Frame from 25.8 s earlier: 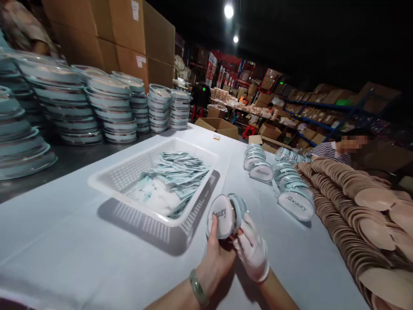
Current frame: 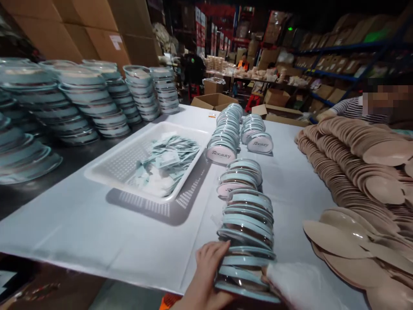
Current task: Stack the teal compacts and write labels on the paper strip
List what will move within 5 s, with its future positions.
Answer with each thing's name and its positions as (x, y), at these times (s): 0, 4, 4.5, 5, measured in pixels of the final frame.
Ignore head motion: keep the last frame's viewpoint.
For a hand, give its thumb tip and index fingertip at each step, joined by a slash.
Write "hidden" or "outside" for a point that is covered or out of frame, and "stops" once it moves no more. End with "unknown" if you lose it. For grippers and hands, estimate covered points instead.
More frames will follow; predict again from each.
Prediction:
teal oval beauty case: (245, 170) (258, 183) (253, 183) (253, 184)
right hand: (264, 288)/(265, 280) (266, 203)/(268, 203) (266, 199)/(268, 204) unknown

